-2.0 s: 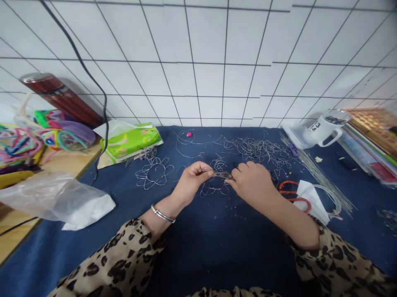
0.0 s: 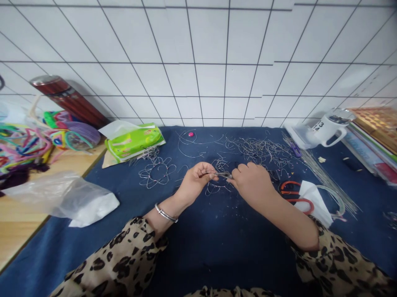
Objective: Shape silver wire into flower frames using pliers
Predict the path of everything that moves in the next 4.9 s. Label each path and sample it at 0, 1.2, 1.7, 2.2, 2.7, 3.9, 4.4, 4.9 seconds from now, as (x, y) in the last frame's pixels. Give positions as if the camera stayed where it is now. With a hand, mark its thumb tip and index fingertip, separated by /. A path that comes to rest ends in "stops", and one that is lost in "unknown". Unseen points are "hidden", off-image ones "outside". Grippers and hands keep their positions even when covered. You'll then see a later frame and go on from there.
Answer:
yellow-handled pliers: (230, 177) (230, 177) (230, 177) (229, 175) (237, 170) (235, 167) (244, 164) (238, 163)
silver wire flower frame: (217, 181) (217, 178) (215, 179) (214, 180) (213, 180) (212, 197) (209, 196) (209, 196)
left hand: (215, 174)/(215, 171) (214, 173)/(214, 171) (214, 174)/(214, 171) (214, 176)/(213, 172) (212, 173)/(210, 169) (211, 190)/(209, 186) (199, 184)/(200, 179) (169, 167)/(171, 166)
right hand: (231, 179)/(238, 179) (228, 182)/(238, 181) (225, 182)/(237, 181) (225, 181)/(235, 178) (230, 172)/(237, 176) (228, 170)/(239, 175) (237, 161)/(233, 163) (232, 164)/(229, 164)

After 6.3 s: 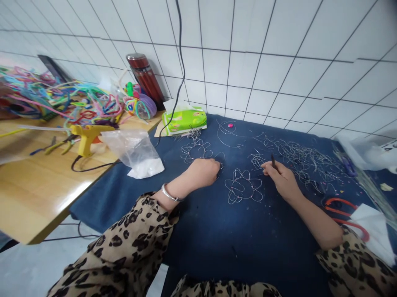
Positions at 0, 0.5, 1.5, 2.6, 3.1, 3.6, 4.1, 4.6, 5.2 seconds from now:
yellow-handled pliers: (275, 167) (284, 161) (283, 165) (277, 195) (274, 198) (280, 203) (281, 202) (280, 202) (276, 200)
short bent silver wire: (220, 158) (220, 158) (223, 159) (270, 162) (271, 171) (278, 180) (282, 181) (280, 182) (278, 184)
left hand: (215, 173)/(216, 174) (225, 165)/(231, 161) (220, 159)/(223, 154) (262, 161)/(259, 164) (260, 170)/(259, 173) (263, 179)/(265, 180) (262, 185)/(270, 185) (262, 187)/(268, 186) (262, 187)/(263, 188)
right hand: (267, 167)/(262, 166) (281, 160)/(271, 159) (280, 163)/(270, 164) (281, 191)/(268, 212) (278, 197)/(270, 219) (285, 197)/(274, 218) (284, 198)/(276, 219) (281, 198)/(274, 219) (279, 201)/(274, 223)

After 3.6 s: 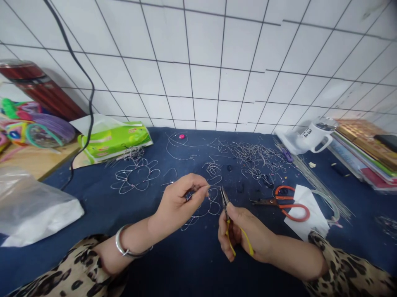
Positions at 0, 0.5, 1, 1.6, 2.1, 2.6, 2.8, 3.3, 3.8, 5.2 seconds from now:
yellow-handled pliers: (228, 211) (229, 209) (228, 209) (224, 209) (221, 212) (223, 211) (226, 208) (228, 211) (228, 201) (219, 218)
short bent silver wire: (213, 188) (216, 189) (216, 191) (213, 194) (208, 197) (206, 196) (206, 195) (207, 197) (209, 186) (214, 191)
left hand: (205, 190)/(208, 190) (206, 196)/(212, 195) (207, 198)/(211, 197) (206, 199)/(207, 201) (200, 196)/(201, 199) (196, 194)/(200, 198) (198, 192)/(198, 197) (198, 193)/(202, 196) (202, 186)/(199, 188) (205, 194)/(205, 197)
right hand: (231, 203)/(224, 231) (230, 204)/(225, 231) (229, 204)/(225, 232) (225, 210)/(225, 237) (221, 218)/(229, 234) (222, 217)/(235, 227) (224, 214)/(233, 215) (226, 218)/(236, 218) (227, 207)/(235, 221) (220, 216)/(225, 249)

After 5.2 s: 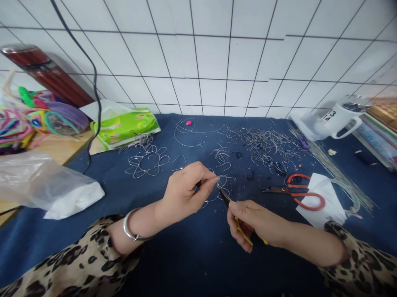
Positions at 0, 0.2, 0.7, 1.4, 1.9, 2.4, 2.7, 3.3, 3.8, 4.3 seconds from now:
short bent silver wire: (224, 177) (224, 177) (224, 177) (224, 178) (224, 178) (224, 177) (224, 176) (224, 177) (224, 187) (223, 185)

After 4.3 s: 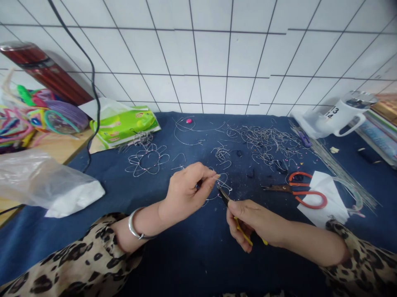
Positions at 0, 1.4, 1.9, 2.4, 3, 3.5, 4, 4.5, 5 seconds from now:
short bent silver wire: (223, 183) (224, 180) (223, 185) (223, 189) (223, 192) (214, 193) (211, 188) (218, 175) (216, 183)
left hand: (214, 177)/(214, 179) (217, 182)/(220, 185) (218, 182)/(223, 183) (220, 184)/(226, 183) (218, 186)/(220, 189) (207, 178)/(207, 183) (208, 174)/(202, 185) (217, 177)/(218, 183) (217, 180)/(219, 186)
right hand: (229, 202)/(235, 233) (233, 197)/(237, 227) (234, 198)/(236, 230) (234, 197)/(234, 227) (231, 200)/(234, 228) (225, 212)/(237, 234) (226, 216)/(240, 216) (231, 198)/(234, 226) (230, 197)/(234, 226)

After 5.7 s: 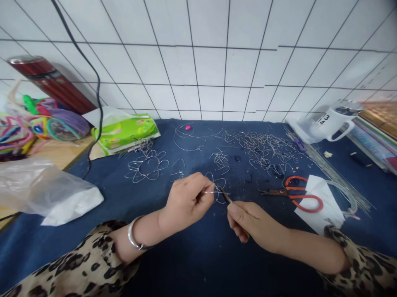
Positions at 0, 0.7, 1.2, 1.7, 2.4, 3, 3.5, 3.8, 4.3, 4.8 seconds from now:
yellow-handled pliers: (230, 201) (228, 203) (228, 205) (227, 206) (228, 203) (237, 215) (237, 215) (239, 212) (230, 218) (233, 219)
short bent silver wire: (215, 191) (215, 188) (213, 187) (213, 187) (215, 189) (218, 201) (218, 203) (218, 200) (216, 200) (220, 204)
left hand: (207, 189)/(209, 195) (212, 188)/(212, 197) (212, 190)/(212, 199) (212, 193)/(212, 201) (213, 195)/(212, 200) (214, 196)/(220, 196) (212, 204)/(219, 201) (216, 204)/(221, 203) (212, 201)/(216, 206) (215, 203)/(218, 209)
right hand: (229, 204)/(233, 227) (229, 209)/(233, 229) (228, 213)/(232, 230) (227, 215)/(232, 230) (228, 208)/(231, 232) (233, 222)/(242, 235) (231, 222)/(242, 225) (233, 219)/(242, 222) (231, 225)/(231, 245) (230, 225)/(237, 236)

